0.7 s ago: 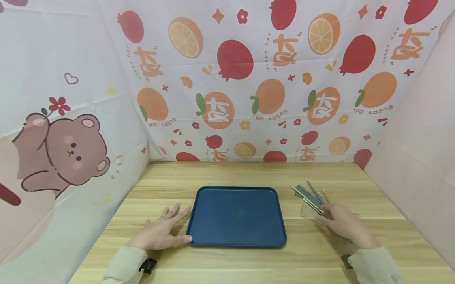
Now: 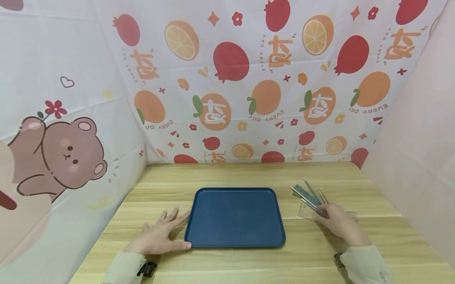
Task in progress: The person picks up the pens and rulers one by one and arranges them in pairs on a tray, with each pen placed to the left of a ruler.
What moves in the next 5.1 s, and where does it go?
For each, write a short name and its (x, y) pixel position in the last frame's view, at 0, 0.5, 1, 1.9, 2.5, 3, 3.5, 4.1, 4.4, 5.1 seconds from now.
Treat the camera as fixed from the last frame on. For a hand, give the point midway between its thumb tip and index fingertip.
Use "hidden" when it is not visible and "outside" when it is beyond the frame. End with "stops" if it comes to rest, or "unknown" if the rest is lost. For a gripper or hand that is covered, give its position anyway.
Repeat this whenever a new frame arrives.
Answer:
teal pencil: (317, 211) (317, 211) (319, 214) (318, 216) (317, 210) (313, 215) (303, 213) (293, 209) (285, 210) (269, 208)
right hand: (304, 215) (306, 215) (307, 215) (307, 216) (305, 208) (298, 201) (289, 199) (280, 195) (271, 193) (255, 193)

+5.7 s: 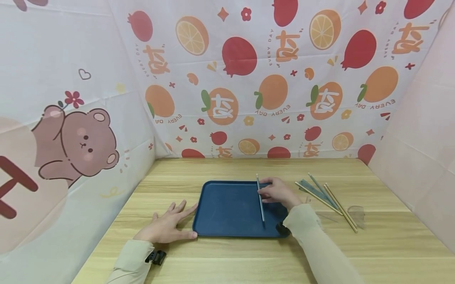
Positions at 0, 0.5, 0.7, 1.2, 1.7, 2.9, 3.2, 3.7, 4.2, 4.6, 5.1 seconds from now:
teal pencil: (260, 200) (246, 203) (240, 204) (229, 206) (221, 207) (209, 209) (208, 209) (205, 209) stops
right hand: (247, 188) (233, 190) (226, 191) (215, 193) (207, 196) (196, 198) (194, 199) (192, 200) (193, 200) (200, 198) (210, 193)

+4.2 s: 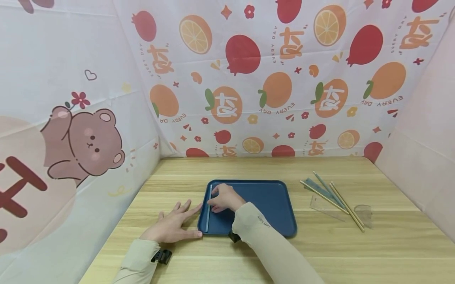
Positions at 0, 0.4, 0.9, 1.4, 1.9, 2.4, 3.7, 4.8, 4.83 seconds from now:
right hand: (197, 200) (204, 198) (215, 193) (228, 190) (243, 189) (259, 188) (298, 190) (299, 198) (299, 198)

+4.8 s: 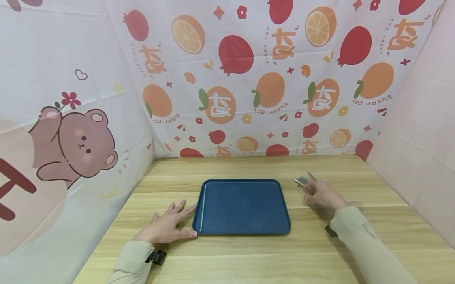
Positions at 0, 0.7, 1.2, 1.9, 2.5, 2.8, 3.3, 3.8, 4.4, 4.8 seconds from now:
clear triangle ruler: (311, 203) (306, 203) (305, 202) (304, 203) (305, 206) (305, 206) (305, 207) (303, 205) (296, 202) (288, 197)
right hand: (293, 197) (290, 196) (288, 196) (289, 200) (291, 198) (293, 197) (294, 194) (293, 191) (286, 187) (280, 183)

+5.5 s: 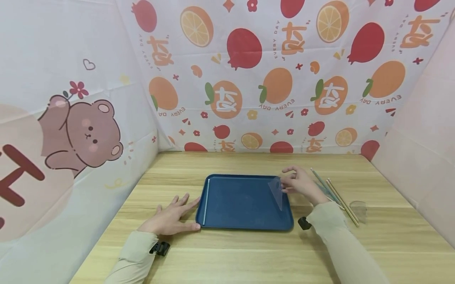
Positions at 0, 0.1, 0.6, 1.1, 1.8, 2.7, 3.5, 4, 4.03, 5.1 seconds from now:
clear triangle ruler: (277, 190) (274, 190) (266, 188) (256, 188) (247, 189) (235, 190) (228, 192) (222, 194) (221, 194) (216, 196)
right hand: (270, 176) (268, 176) (260, 174) (250, 173) (242, 174) (230, 177) (221, 180) (215, 182) (214, 182) (210, 185)

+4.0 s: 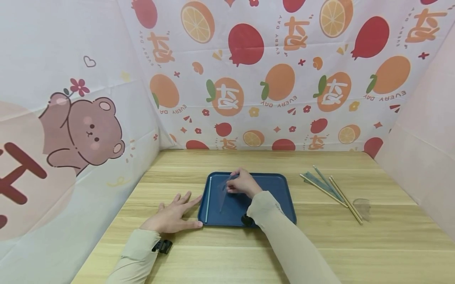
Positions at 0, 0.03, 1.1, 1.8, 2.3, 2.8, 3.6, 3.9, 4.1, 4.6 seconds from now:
clear triangle ruler: (224, 192) (223, 192) (218, 194) stops
right hand: (217, 180) (216, 180) (212, 183) (210, 186) (210, 188) (211, 186) (214, 186) (217, 185) (220, 185) (232, 183)

